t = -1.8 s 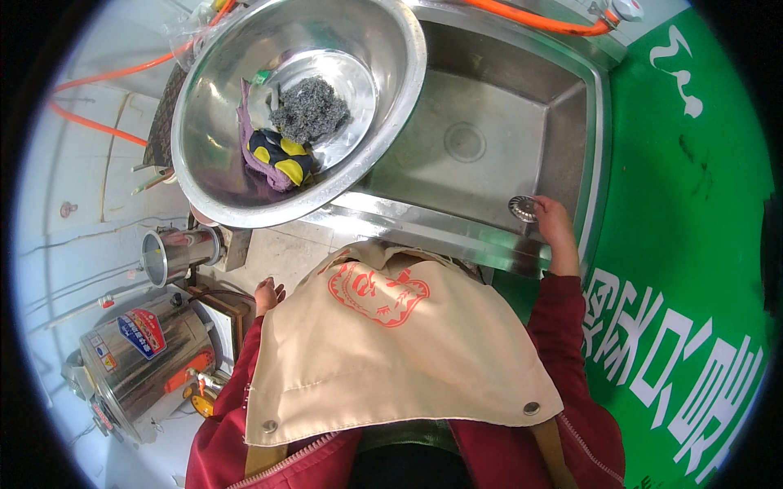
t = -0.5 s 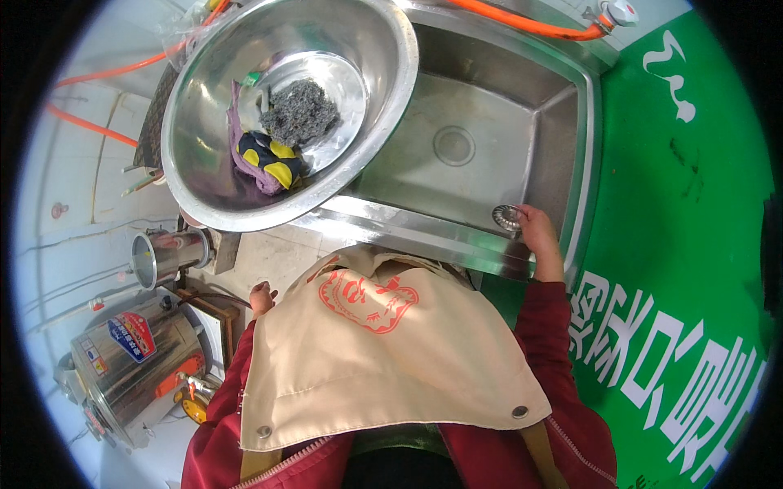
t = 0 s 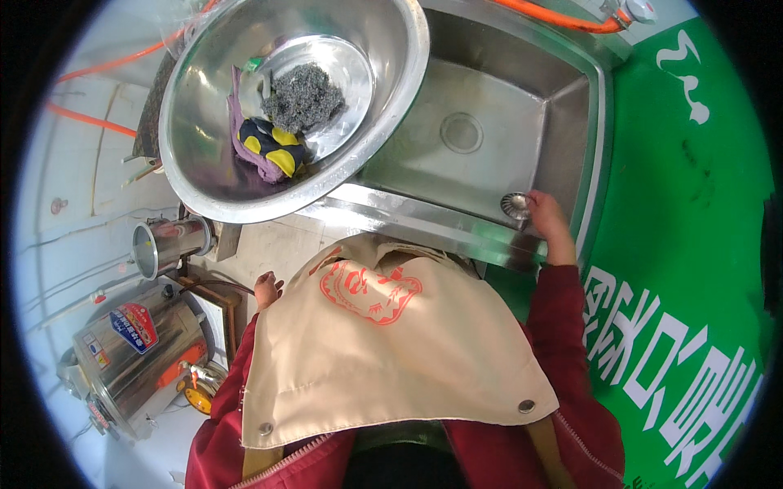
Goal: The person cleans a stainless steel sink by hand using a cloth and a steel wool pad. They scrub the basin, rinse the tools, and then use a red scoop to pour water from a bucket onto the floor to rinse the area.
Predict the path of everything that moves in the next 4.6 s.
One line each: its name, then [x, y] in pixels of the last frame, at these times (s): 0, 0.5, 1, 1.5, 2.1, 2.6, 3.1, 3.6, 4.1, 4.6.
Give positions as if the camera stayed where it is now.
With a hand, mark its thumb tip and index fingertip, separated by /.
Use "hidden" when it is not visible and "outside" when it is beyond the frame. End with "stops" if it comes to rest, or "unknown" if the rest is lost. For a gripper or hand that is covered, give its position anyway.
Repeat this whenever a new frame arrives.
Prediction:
small round metal drain strainer: [516, 205] [513, 219] [402, 174] [401, 162] [382, 170] [392, 87] [489, 112] [439, 83] [459, 137] [451, 138]
left hand: [271, 273]/[271, 271] [282, 290]/[283, 287] [287, 313]/[289, 311] [292, 319]/[296, 321] [292, 317]/[294, 317] [296, 312]/[296, 304] [298, 330]/[295, 323] [305, 337]/[300, 329] [300, 351]/[301, 349] [299, 336]/[302, 334]
right hand: [529, 198]/[528, 195] [512, 202]/[515, 204] [398, 171]/[396, 164] [386, 147]/[385, 147] [381, 166]/[380, 163] [389, 86]/[390, 83] [494, 106]/[490, 110] [440, 77]/[436, 76] [451, 124]/[449, 126] [449, 129]/[446, 127]

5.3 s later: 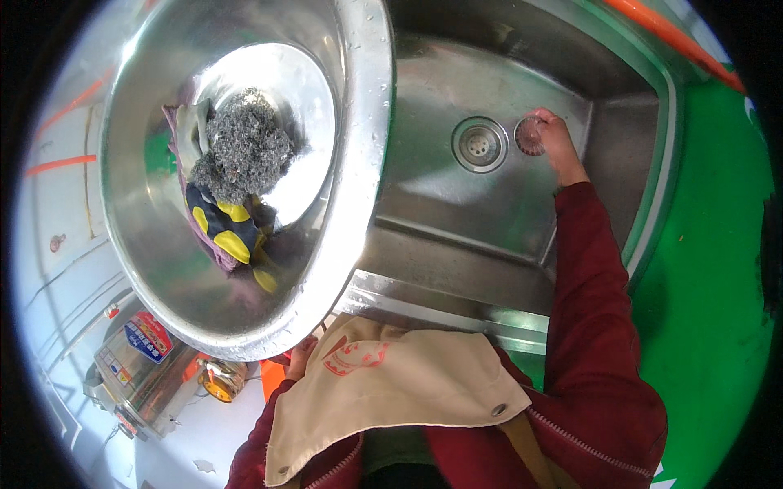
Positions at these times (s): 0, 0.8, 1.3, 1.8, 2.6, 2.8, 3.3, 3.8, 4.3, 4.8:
small pale scrap of food debris: hidden hidden hidden hidden hidden hidden [501, 146] [520, 166] [515, 375] hidden
left hand: [315, 345]/[317, 342] [313, 354]/[314, 350] [315, 353]/[314, 349] [319, 345]/[318, 341] [320, 350]/[320, 348] [319, 350]/[321, 349] [319, 348]/[320, 347] [309, 322]/[310, 319] [270, 269]/[271, 264] [268, 264]/[269, 259]
right hand: [530, 124]/[523, 116] [480, 146]/[477, 135] [475, 144]/[474, 137] [493, 141]/[488, 137] [488, 165]/[484, 158] [488, 165]/[485, 161] [492, 147]/[493, 146] [528, 169]/[529, 165] [520, 384]/[524, 383] [503, 350]/[508, 345]

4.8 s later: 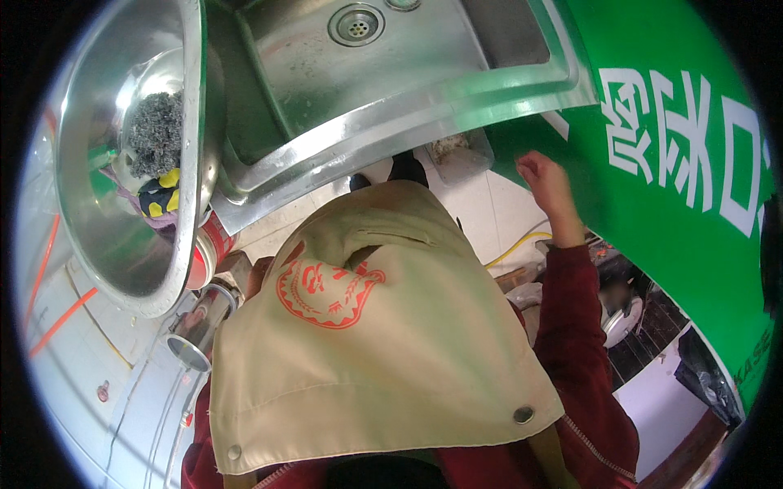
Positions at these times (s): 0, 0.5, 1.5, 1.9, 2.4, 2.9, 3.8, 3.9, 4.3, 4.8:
large steel basin with cloths and steel wool: [141, 147] [141, 147] [141, 147] [141, 147] [141, 147] [141, 147] [275, 4] outside [348, 1] [344, 11]
left hand: [275, 267]/[275, 264] [300, 280]/[299, 277] [330, 286]/[331, 284] [288, 304]/[287, 299] [309, 306]/[309, 303] [172, 322]/[184, 287] [211, 140]/[219, 137] [242, 105]/[250, 105] [290, 76]/[295, 82] [271, 95]/[283, 101]
right hand: [520, 168]/[521, 160] [418, 12]/outside outside unknown

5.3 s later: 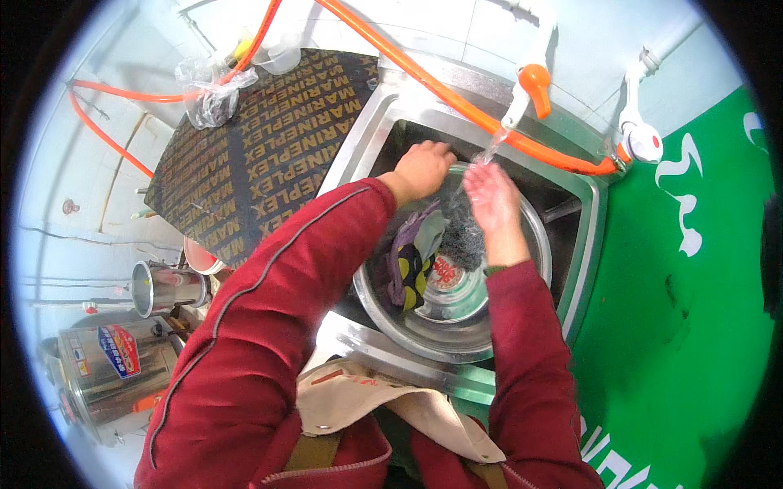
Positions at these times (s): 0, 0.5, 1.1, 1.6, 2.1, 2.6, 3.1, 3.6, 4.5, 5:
left hand: [446, 154]/[445, 145] [488, 161]/[492, 156] [485, 154]/[493, 169] [494, 203]/[490, 199] [448, 284]/[448, 268] [517, 261]/[530, 215] [380, 329]/[383, 302] [255, 334]/[255, 317] [254, 436]/[245, 422] [254, 445]/[245, 435]
right hand: [499, 160]/[487, 161] [473, 128]/[472, 136] [491, 178]/[482, 177] [546, 154]/[553, 122] [578, 132]/[590, 117] [750, 234]/[700, 116] [470, 328]/[477, 301] [481, 356]/[486, 333] [409, 325]/[397, 305] [273, 322]/[253, 308]

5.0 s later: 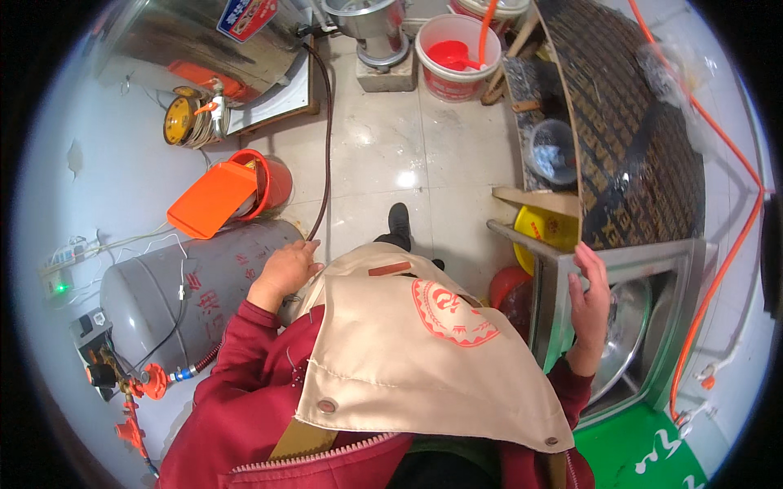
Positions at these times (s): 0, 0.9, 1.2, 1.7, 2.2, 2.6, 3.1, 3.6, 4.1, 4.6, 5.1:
red plastic water scoop: [450, 56] [450, 56] [453, 56] [467, 58] [456, 61] [443, 32] [410, 45] [363, 73] [347, 99] [390, 109] [394, 170]
left hand: [318, 266]/[315, 242] [293, 293]/[288, 289] [300, 328]/[304, 332] [320, 310]/[323, 319] [331, 317]/[334, 326] [328, 217]/[329, 221] [419, 71]/[425, 81] [379, 103]/[379, 101] [372, 125]/[375, 129] [320, 242]/[325, 244] [330, 361]/[332, 362]
right hand: [575, 276]/[580, 250] [472, 91]/[480, 83] [484, 75]/[488, 72] [486, 81]/[489, 82] [473, 74]/[473, 75] [467, 68]/[469, 65] [417, 96]/[429, 92] [364, 132]/[380, 122] [364, 152]/[369, 143] [423, 173]/[425, 165] [433, 232]/[432, 223]

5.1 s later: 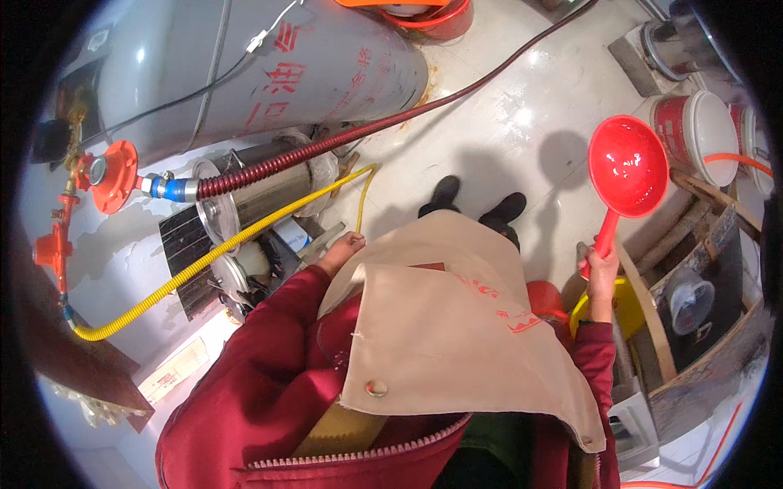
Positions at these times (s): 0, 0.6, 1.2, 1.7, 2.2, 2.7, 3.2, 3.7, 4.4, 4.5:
red plastic water scoop: [628, 170] [453, 195] [372, 218] [424, 206] [475, 245] [400, 220] [483, 248] [383, 222] [440, 231] [438, 245]
left hand: [364, 239]/[363, 238] [314, 220]/[320, 213] [289, 249]/[289, 252] [285, 243]/[288, 240] [302, 248]/[305, 245] [289, 244]/[292, 242] [299, 246]/[302, 243] [297, 258]/[300, 256] [300, 260]/[303, 258] [305, 254]/[308, 254]
right hand: [591, 248]/[596, 238] [416, 263]/[425, 256] [359, 275]/[369, 266] [398, 227]/[398, 230] [430, 264]/[437, 265] [391, 233]/[390, 232] [442, 249]/[448, 248] [368, 242]/[372, 236] [438, 236]/[438, 234] [437, 253]/[437, 249]

